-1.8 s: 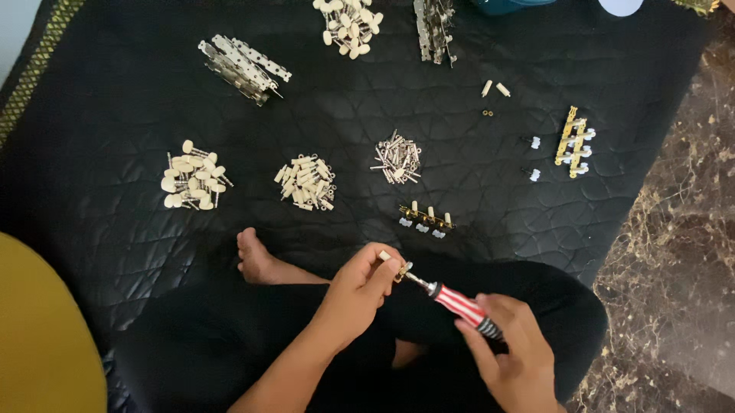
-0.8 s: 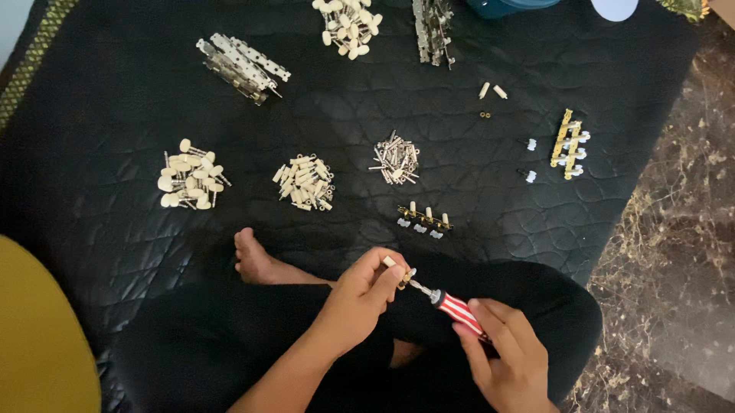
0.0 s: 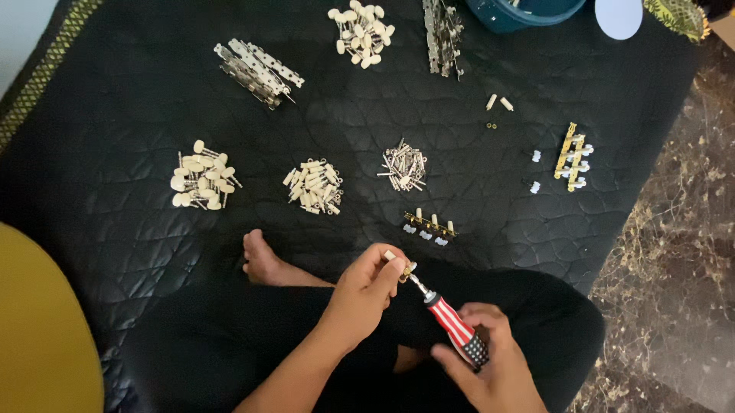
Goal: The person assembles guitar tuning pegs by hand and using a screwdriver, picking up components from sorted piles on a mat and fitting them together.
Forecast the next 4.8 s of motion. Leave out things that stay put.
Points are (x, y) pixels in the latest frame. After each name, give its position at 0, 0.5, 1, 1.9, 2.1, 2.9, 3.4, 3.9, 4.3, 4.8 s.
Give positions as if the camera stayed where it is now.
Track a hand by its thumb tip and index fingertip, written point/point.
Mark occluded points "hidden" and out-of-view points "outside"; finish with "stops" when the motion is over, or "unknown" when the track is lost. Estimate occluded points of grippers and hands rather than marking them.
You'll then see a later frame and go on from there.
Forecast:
stars-and-stripes screwdriver: (449, 320) (451, 318) (462, 314) (453, 314) (450, 317) (460, 270) (478, 270) (488, 263) (502, 252) (517, 217)
gold tuner plate assembly: (405, 270) (406, 267) (408, 274) (401, 274) (400, 278) (396, 284) (407, 280) (411, 263) (417, 254) (426, 207)
left hand: (398, 261)/(409, 270) (399, 255)/(409, 267) (401, 262)/(413, 274) (398, 261)/(408, 275) (398, 270)/(408, 277) (400, 246)/(406, 244) (409, 254)/(422, 238) (419, 280)/(424, 248) (418, 268)/(418, 238) (419, 224)/(425, 211)
right hand: (438, 354)/(462, 318) (446, 343)/(463, 320) (461, 340)/(482, 313) (450, 329)/(458, 307) (441, 327)/(450, 307) (431, 277)/(440, 272) (443, 270)/(453, 277) (449, 261)/(471, 271) (469, 251)/(479, 241) (511, 223)/(514, 227)

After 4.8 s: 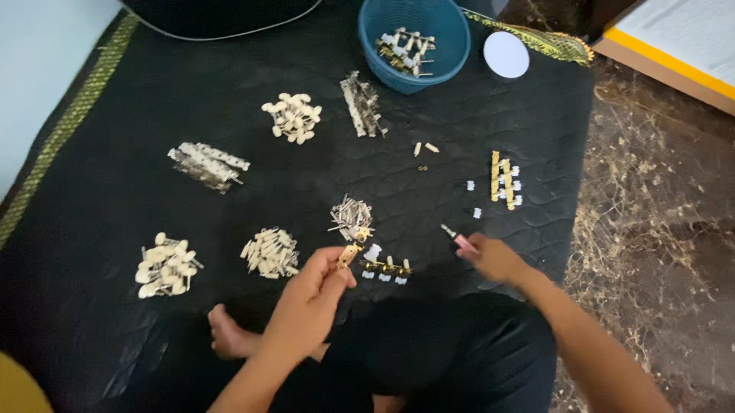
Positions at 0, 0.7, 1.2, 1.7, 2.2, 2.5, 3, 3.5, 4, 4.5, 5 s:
stars-and-stripes screwdriver: (464, 243) (458, 260) stops
gold tuner plate assembly: (349, 255) (322, 234) (315, 229) (326, 225) (321, 221) (313, 222) (335, 235) (338, 237) (334, 242) (325, 247) (324, 249)
white-button tuning key: (469, 185) (469, 185) (469, 185) (469, 185) (470, 197) (435, 163) (348, 249) (345, 252) (341, 257) hidden hidden
left hand: (343, 271)/(352, 258) (320, 250)/(326, 241) (317, 247)/(319, 238) (322, 241)/(331, 233) (316, 237)/(325, 232) (310, 240)/(320, 237) (325, 247)/(341, 242) (329, 253)/(343, 241) (328, 258)/(341, 250) (320, 271)/(331, 260) (316, 264)/(323, 269)

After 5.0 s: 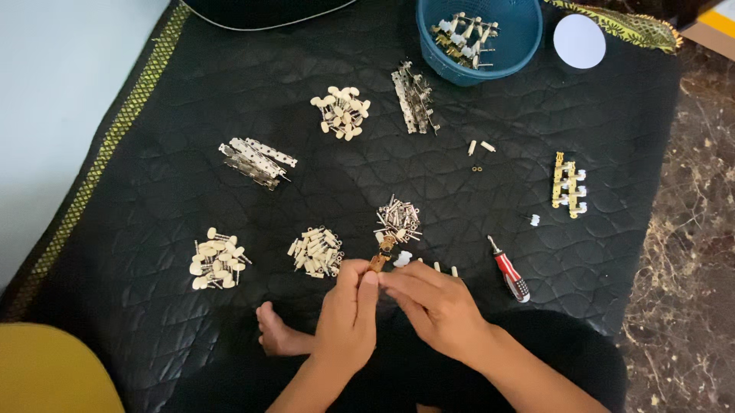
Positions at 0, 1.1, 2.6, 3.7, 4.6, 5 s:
gold tuner plate assembly: (378, 262) (386, 274) (383, 235) (381, 231) (386, 228) (405, 239)
white-button tuning key: hidden (395, 288) (398, 239) (397, 234) (383, 243) (375, 271)
cream string roller post: (472, 147) (472, 147) (472, 147) (472, 147) (447, 206) hidden
left hand: (369, 277)/(375, 280) (382, 285)/(395, 271) (379, 255)/(390, 249) (380, 247)/(389, 248) (379, 243)/(393, 234) (389, 256)/(402, 229)
right hand: (395, 291)/(378, 276) (398, 298)/(393, 290) (470, 181)/(464, 178) (521, 149)/(510, 144) (449, 216)/(428, 215) (418, 244)/(414, 245)

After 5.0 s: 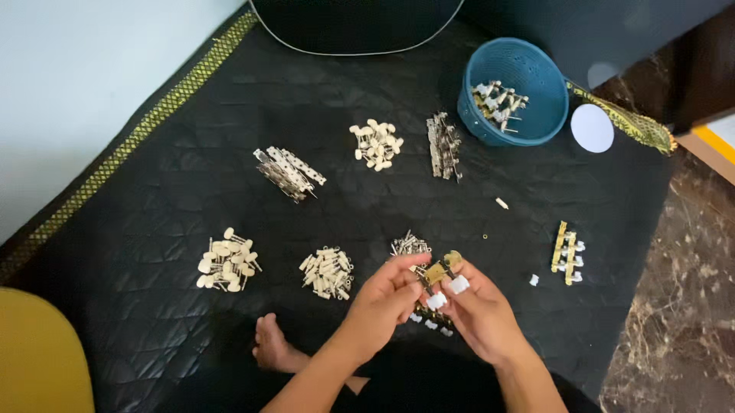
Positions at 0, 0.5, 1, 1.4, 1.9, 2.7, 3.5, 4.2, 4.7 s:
small brass gear: hidden hidden hidden hidden hidden hidden (448, 280) (432, 279) (427, 278)
left hand: (417, 287)/(432, 263) (422, 290)/(436, 264) (426, 297)/(437, 264) (426, 297)/(434, 261) (424, 295)/(432, 261) (409, 284)/(413, 255) (412, 286)/(415, 261) (417, 288)/(418, 263) (420, 294)/(425, 267)
right hand: (446, 280)/(440, 280) (444, 282)/(432, 279) (444, 282)/(443, 278) (441, 281)/(449, 284) (440, 281)/(445, 275) (489, 279)/(494, 278) (450, 297)/(445, 288) (443, 294)/(436, 283) (443, 286)/(435, 279)

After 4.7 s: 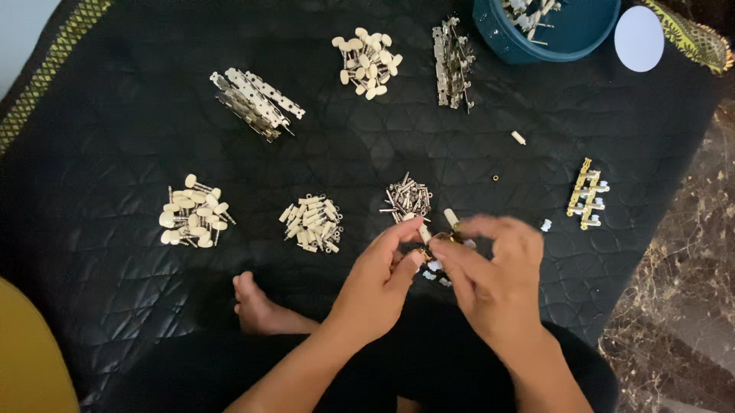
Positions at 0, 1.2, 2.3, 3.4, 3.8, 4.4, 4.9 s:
gold tuner plate assembly: (434, 244) (435, 254) (432, 258) (451, 267) (453, 275) stops
cream string roller post: (425, 234) (427, 241) (418, 244) (425, 251) (431, 254) (431, 266) (426, 255)
small brass gear: (425, 251) (425, 263) (423, 266) (432, 274) (433, 281) stops
left hand: (416, 255)/(423, 221) (419, 269)/(440, 245) (414, 271)/(433, 250) (419, 278)/(441, 260) (420, 284)/(444, 267) (415, 286)/(434, 252) (414, 289)/(437, 262)
right hand: (444, 248)/(434, 241) (437, 263)/(437, 258) (433, 267)/(435, 262) (441, 278)/(448, 226) (438, 286)/(450, 243) (439, 289)/(447, 242) (435, 290)/(448, 257)

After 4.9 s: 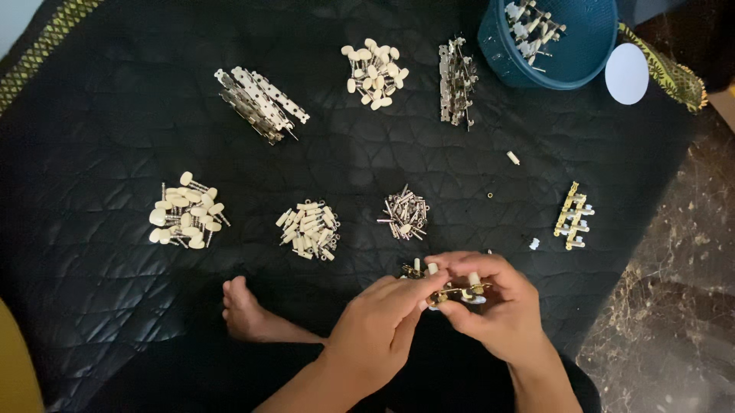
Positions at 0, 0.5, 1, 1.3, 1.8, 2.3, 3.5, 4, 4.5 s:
gold tuner plate assembly: (455, 293) (448, 286) (445, 280) (444, 272) (446, 273) (437, 265) (430, 245) stops
white-button tuning key: hidden hidden (434, 301) (432, 298) (439, 297) (428, 294) (430, 268) stops
small brass gear: (439, 298) hidden hidden hidden (432, 281) hidden (421, 254) stops
left hand: (420, 302)/(444, 277) (416, 297)/(440, 272) (418, 291)/(437, 265) (416, 289)/(434, 262) (419, 287)/(440, 257) (411, 284)/(425, 257) (411, 263)/(421, 237) stops
right hand: (439, 305)/(455, 272) (434, 294)/(444, 264) (436, 287)/(440, 254) (428, 281)/(434, 248) (448, 282)/(438, 241) (428, 277)/(427, 235) (497, 214)/(496, 207) (459, 273)/(455, 266) (481, 270)/(472, 269)

